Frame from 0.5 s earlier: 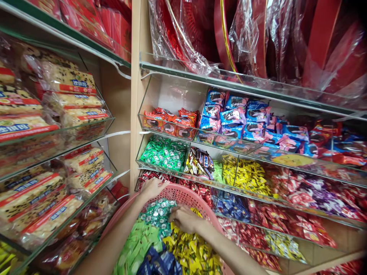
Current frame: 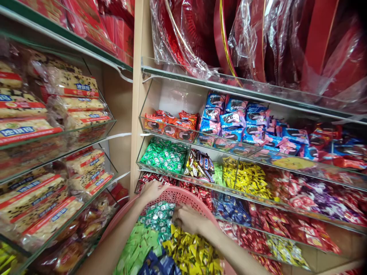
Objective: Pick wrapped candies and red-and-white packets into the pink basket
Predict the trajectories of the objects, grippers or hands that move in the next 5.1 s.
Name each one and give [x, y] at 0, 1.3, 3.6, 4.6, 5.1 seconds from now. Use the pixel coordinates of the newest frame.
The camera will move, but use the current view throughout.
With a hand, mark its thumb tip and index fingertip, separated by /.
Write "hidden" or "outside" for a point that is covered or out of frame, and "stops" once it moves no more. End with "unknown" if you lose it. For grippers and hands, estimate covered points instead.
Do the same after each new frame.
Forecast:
pink plastic basket: [167, 240] [163, 235] [164, 240] [161, 235] [161, 237]
right hand: [179, 219]/[173, 224] [164, 161]/[169, 159] [168, 198]/[163, 193] [170, 163]/[167, 158] [169, 163]/[165, 155]

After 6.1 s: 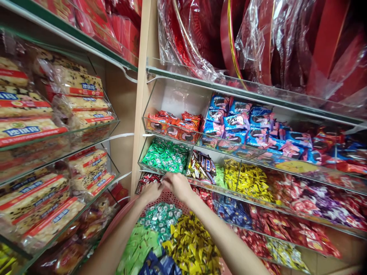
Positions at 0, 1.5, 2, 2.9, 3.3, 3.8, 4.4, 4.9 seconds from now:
pink plastic basket: [165, 240] [165, 244] [172, 250] [165, 242] [165, 245] [169, 245] [172, 245] [172, 246]
left hand: [164, 185]/[160, 190] [165, 184]/[159, 191] [167, 191]/[162, 198] [164, 186]/[159, 192] [164, 187]/[159, 193] [165, 187]/[160, 193] [169, 187]/[163, 193] [169, 191]/[163, 196]
right hand: [164, 182]/[164, 180] [174, 208]/[171, 205] [172, 170]/[171, 166] [160, 162]/[160, 156] [163, 159]/[162, 154] [177, 214]/[175, 211] [183, 194]/[181, 188] [180, 200]/[182, 193]

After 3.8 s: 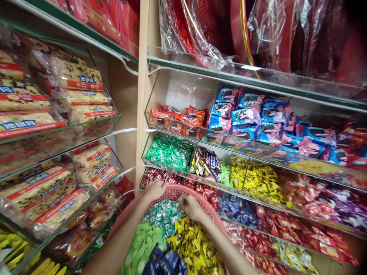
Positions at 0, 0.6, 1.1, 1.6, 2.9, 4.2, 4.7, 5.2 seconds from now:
right hand: [180, 208]/[178, 206] [186, 189]/[185, 184] [183, 195]/[185, 188] [164, 178]/[162, 176] [166, 155]/[163, 151] unknown

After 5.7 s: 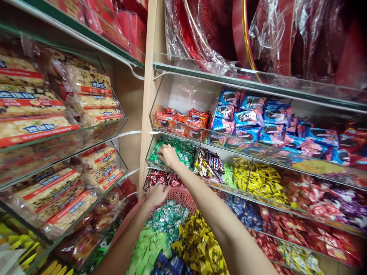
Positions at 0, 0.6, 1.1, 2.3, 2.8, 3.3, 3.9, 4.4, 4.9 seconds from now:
green-and-white wrapped candy: [159, 154] [167, 180] [173, 200] hidden hidden hidden hidden hidden hidden
green-and-white wrapped candy: hidden hidden hidden [168, 159] [175, 156] hidden hidden hidden hidden
right hand: [159, 155]/[157, 155] [168, 181]/[167, 175] [177, 203]/[170, 197] [165, 161]/[168, 159] [174, 158]/[174, 155] [171, 208]/[172, 206] unknown

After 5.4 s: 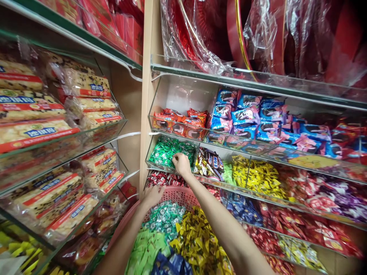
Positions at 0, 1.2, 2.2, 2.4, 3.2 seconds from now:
pink plastic basket: [172, 239] [172, 244] [175, 233] [172, 224] [171, 216]
green-and-white wrapped candy: [174, 158] [170, 185] hidden hidden hidden
green-and-white wrapped candy: hidden hidden hidden [173, 160] [176, 153]
right hand: [174, 158]/[172, 159] [174, 190]/[170, 183] [173, 165]/[170, 162] [171, 161]/[171, 158] [175, 151]/[173, 155]

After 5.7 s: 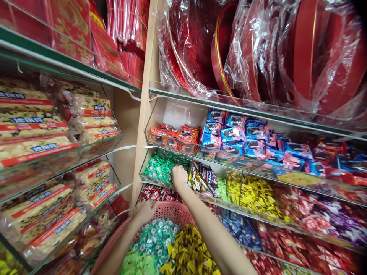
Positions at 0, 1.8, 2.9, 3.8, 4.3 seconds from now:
pink plastic basket: [163, 247] [162, 256] [160, 251] [158, 253] [159, 257]
right hand: [174, 172]/[174, 171] [167, 215]/[164, 205] [169, 170]/[166, 166] [169, 165]/[168, 166] [163, 200]/[159, 201]

